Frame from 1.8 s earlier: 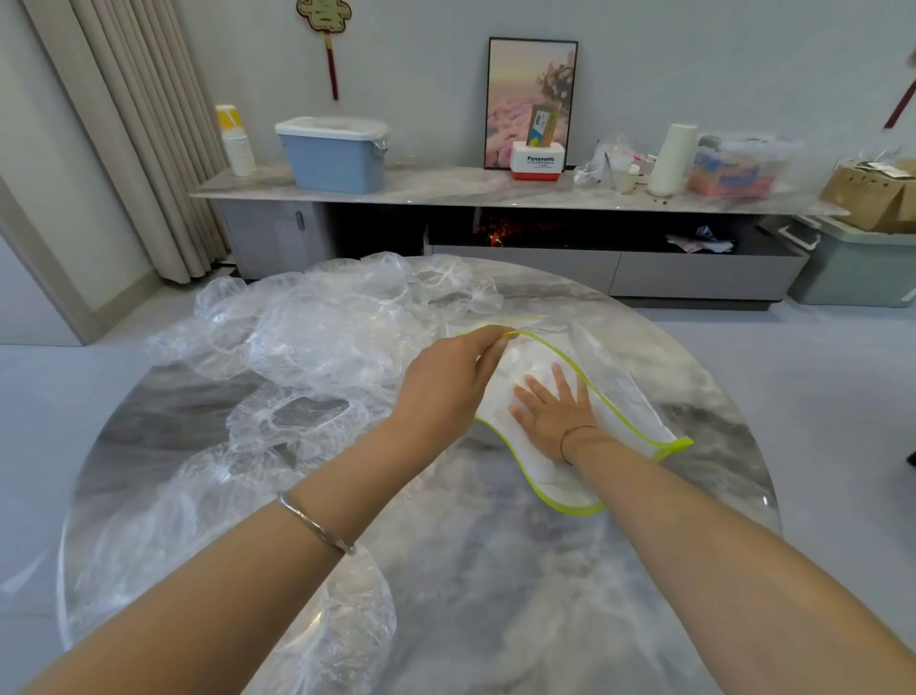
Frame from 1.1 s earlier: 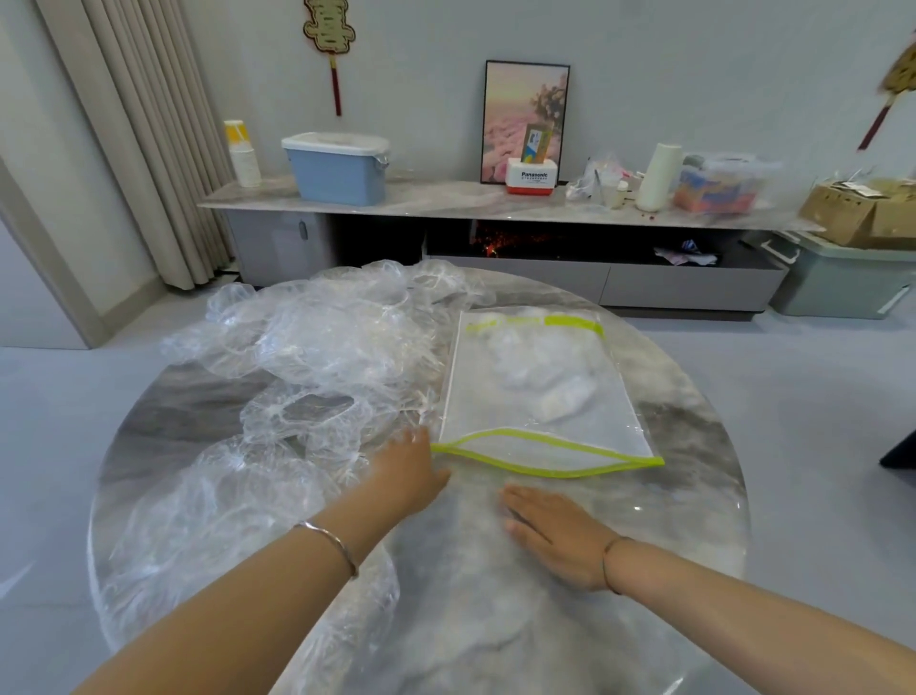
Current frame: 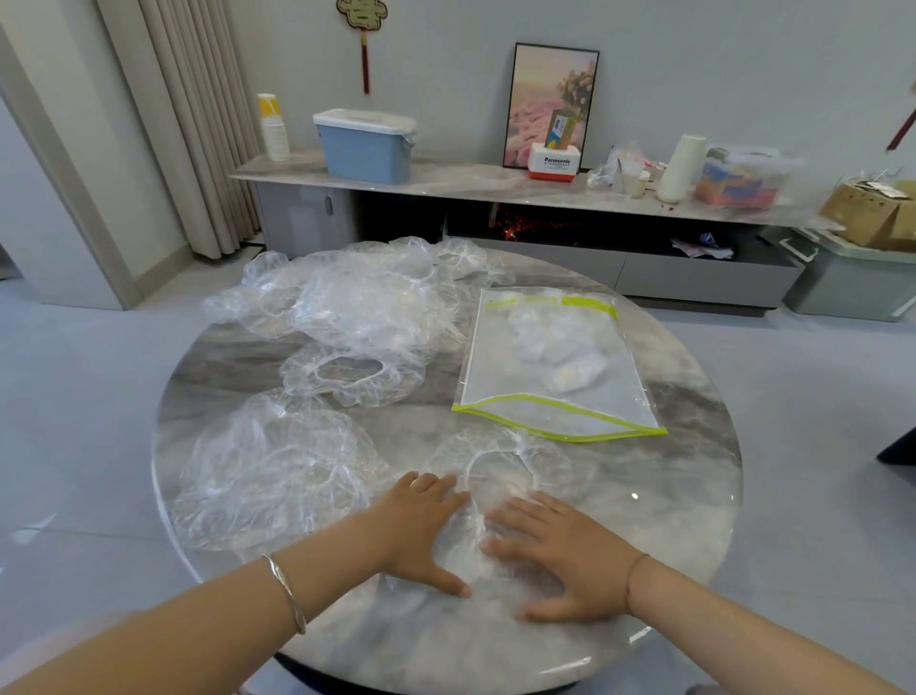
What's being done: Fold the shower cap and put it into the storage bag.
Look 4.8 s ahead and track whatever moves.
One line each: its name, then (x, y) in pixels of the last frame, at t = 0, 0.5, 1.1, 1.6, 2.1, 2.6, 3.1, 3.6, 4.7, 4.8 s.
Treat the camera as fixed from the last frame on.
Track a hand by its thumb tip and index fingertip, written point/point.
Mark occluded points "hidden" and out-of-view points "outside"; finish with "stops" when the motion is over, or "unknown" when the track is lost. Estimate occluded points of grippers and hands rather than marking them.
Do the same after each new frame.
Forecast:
clear plastic shower cap: (494, 487) (492, 475) (490, 478) (501, 474) (489, 482) (487, 463) (481, 477) (473, 491) (504, 493) (506, 494)
left hand: (467, 586)/(473, 481) (455, 487)/(450, 481) (446, 460)/(435, 446) (489, 514)/(499, 464) (467, 489)/(479, 463) (448, 509)/(455, 465) (453, 480)/(440, 490) (465, 522)/(465, 494) (481, 535)/(495, 478) (483, 533)/(498, 475)
right hand: (511, 600)/(483, 538) (544, 474)/(536, 491) (543, 478)/(550, 494) (531, 500)/(518, 449) (502, 540)/(489, 498) (508, 477)/(504, 501) (506, 484)/(501, 476) (488, 507)/(480, 483) (510, 484)/(529, 477) (518, 486)/(536, 475)

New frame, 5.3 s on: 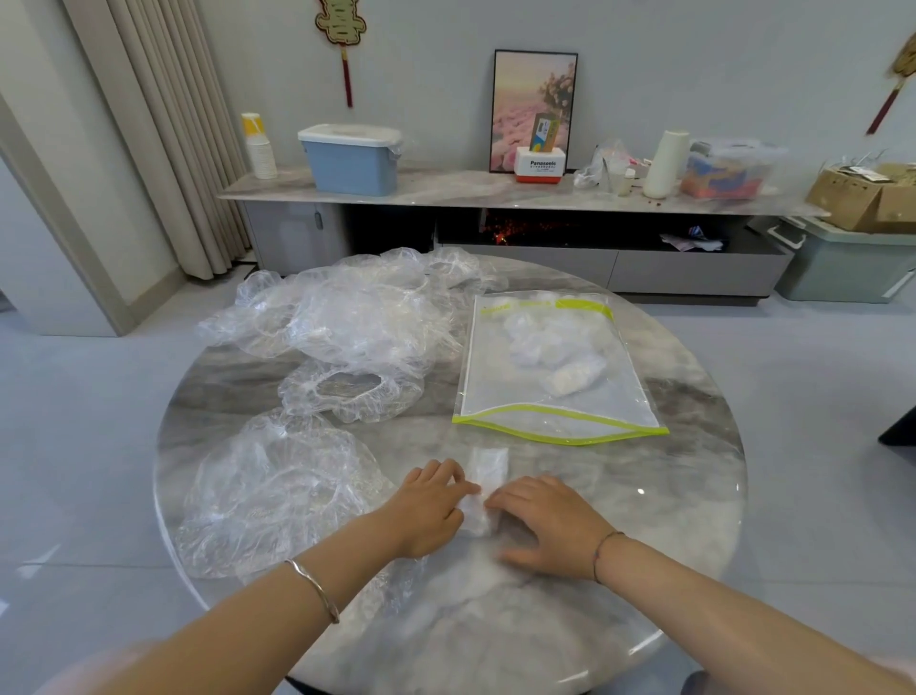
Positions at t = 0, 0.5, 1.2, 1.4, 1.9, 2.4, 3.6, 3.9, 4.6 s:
clear plastic shower cap: (485, 487) (492, 493) (541, 454) (547, 438) hidden hidden hidden hidden hidden
clear plastic shower cap: (282, 492) (282, 492) (282, 492) (282, 492) (282, 492) (282, 492) (437, 478) (477, 472) (482, 478)
left hand: (460, 507)/(481, 481) (475, 495)/(468, 496) (492, 428)/(480, 378) (493, 412)/(489, 377) (507, 332)/(499, 361) (505, 365)/(501, 355) (361, 474)/(327, 435) (476, 531)/(466, 450) (441, 507)/(458, 495)
right hand: (500, 551)/(485, 503) (489, 498)/(502, 476) (542, 466)/(559, 460) (556, 453)/(564, 444) (534, 393)/(530, 369) (533, 412)/(530, 377) (496, 479)/(493, 445) (541, 494)/(540, 465) (549, 524)/(518, 496)

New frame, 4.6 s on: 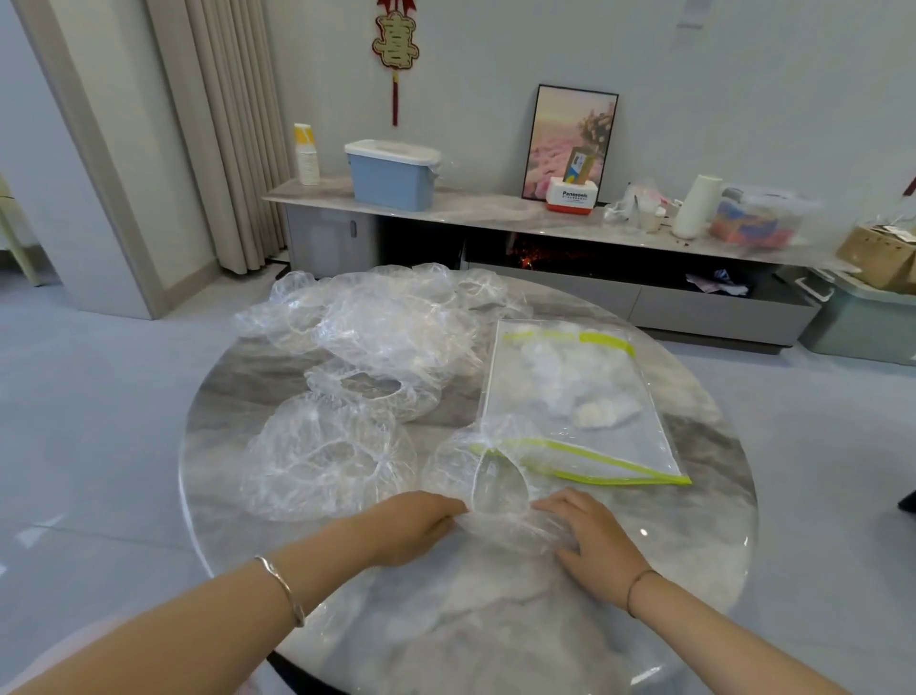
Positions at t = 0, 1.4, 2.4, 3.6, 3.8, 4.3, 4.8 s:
clear plastic shower cap: (497, 490) (491, 511) (484, 498) (483, 518) (482, 512) (483, 522) (499, 526)
left hand: (451, 515)/(467, 506) (479, 524)/(484, 489) (443, 520)/(446, 494) (463, 531)/(476, 497) (456, 506)/(463, 491) (454, 502)/(459, 474) (471, 553)/(490, 507)
right hand: (556, 545)/(527, 514) (509, 537)/(499, 485) (517, 509)/(507, 522) (498, 554)/(495, 528) (500, 549)/(501, 519) (508, 524)/(521, 527) (522, 526)/(540, 516)

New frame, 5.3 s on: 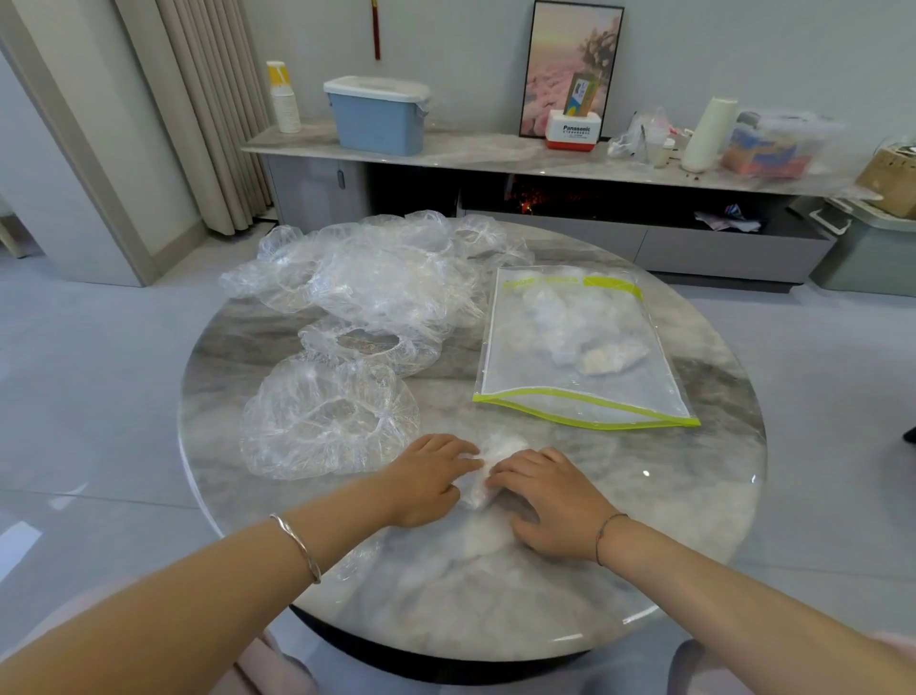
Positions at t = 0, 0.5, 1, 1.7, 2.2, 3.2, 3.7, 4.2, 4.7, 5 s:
clear plastic shower cap: (488, 466) (487, 463) (493, 483) (572, 415) hidden hidden hidden hidden hidden hidden
clear plastic shower cap: (329, 416) (329, 416) (329, 416) (329, 416) (329, 416) (329, 416) (383, 429) (385, 421) (390, 422) (395, 426)
left hand: (455, 481)/(487, 455) (478, 473)/(471, 458) (486, 467)/(465, 475) (525, 395)/(526, 347) (537, 312)/(533, 340) (456, 414)/(431, 358) (447, 519)/(445, 460) (444, 499)/(426, 438) (457, 491)/(443, 456) (440, 473)/(445, 462)
right hand: (514, 513)/(487, 485) (492, 472)/(507, 485) (496, 479)/(507, 468) (582, 414)/(590, 417) (558, 369)/(550, 346) (539, 452)/(534, 417) (514, 471)/(499, 424) (492, 479)/(472, 433) (503, 472)/(464, 437) (488, 475)/(460, 428)

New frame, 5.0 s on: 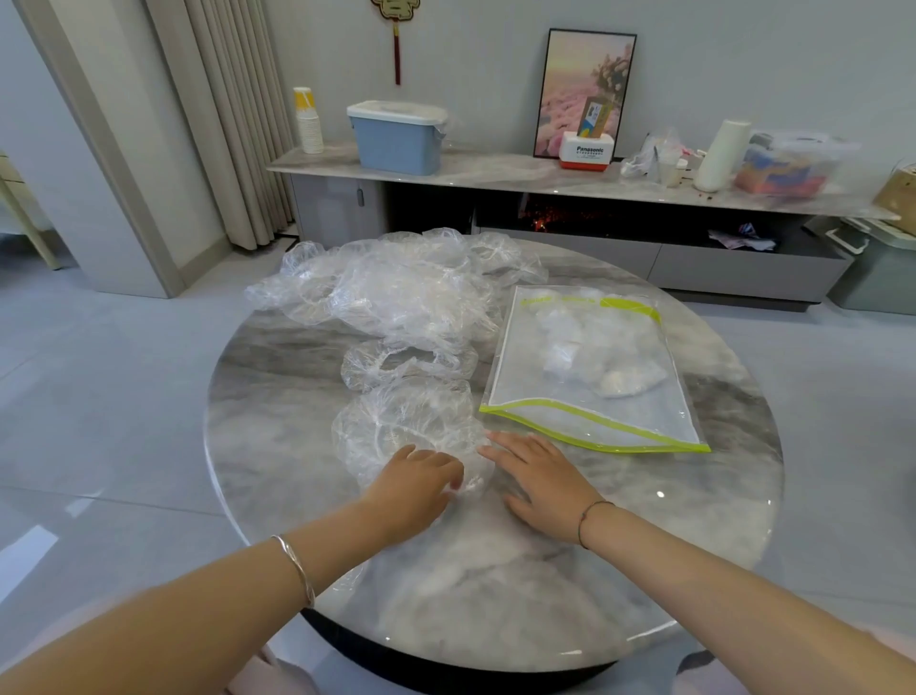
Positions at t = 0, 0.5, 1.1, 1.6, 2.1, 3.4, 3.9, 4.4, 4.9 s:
clear plastic shower cap: (415, 434) (509, 488) (542, 481) (548, 489) (542, 490) (531, 478) (527, 485) (544, 502) (549, 496)
left hand: (456, 483)/(460, 472) (495, 558)/(498, 456) (484, 476)/(474, 498) (531, 492)/(539, 466) (532, 522)/(532, 466) (489, 480)/(474, 486) (500, 481)/(484, 488) (534, 531)/(543, 471) (536, 527)/(529, 488)
right hand: (503, 486)/(476, 439) (570, 489)/(570, 487) (590, 475)/(604, 496) (561, 479)/(549, 442) (564, 512)/(546, 457) (565, 470)/(558, 499) (552, 472)/(544, 453) (546, 525)/(544, 465) (557, 527)/(553, 464)

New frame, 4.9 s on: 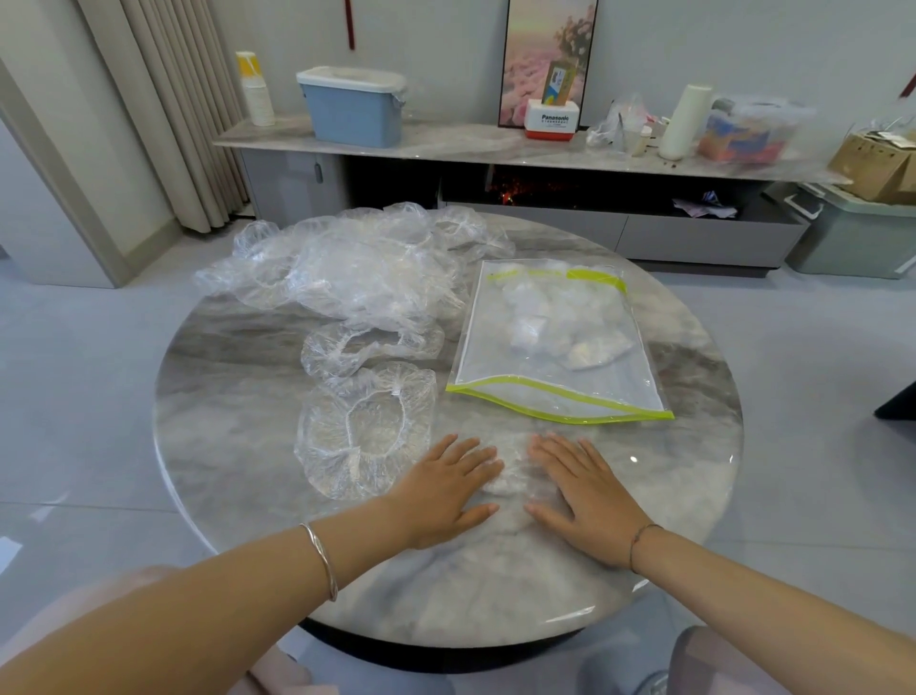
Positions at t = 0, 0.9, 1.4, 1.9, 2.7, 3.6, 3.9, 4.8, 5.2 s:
clear zip storage bag with green trim: (555, 340) (555, 340) (555, 340) (555, 340) (555, 340) (555, 340) (560, 334) (565, 324) (556, 339)
clear plastic shower cap: (512, 473) (501, 466) (519, 466) (507, 458) (488, 453) (520, 431) (535, 408) hidden hidden
clear plastic shower cap: (365, 427) (365, 427) (365, 427) (365, 427) (365, 427) (365, 427) (365, 427) (365, 427) (369, 405)
left hand: (504, 504)/(498, 465) (474, 444)/(465, 436) (500, 515)/(512, 453) (513, 496)/(499, 454) (481, 468)/(470, 456) (485, 405)/(477, 353) (491, 344)/(483, 349) (494, 307)/(479, 341) (451, 430)/(418, 373)
right hand: (525, 502)/(521, 439) (526, 457)/(555, 471) (528, 460)/(551, 456) (540, 446)/(537, 434) (494, 462)/(513, 476) (525, 435)/(543, 426) (545, 417)/(553, 410) (522, 357)/(524, 337) (525, 430)/(520, 404)

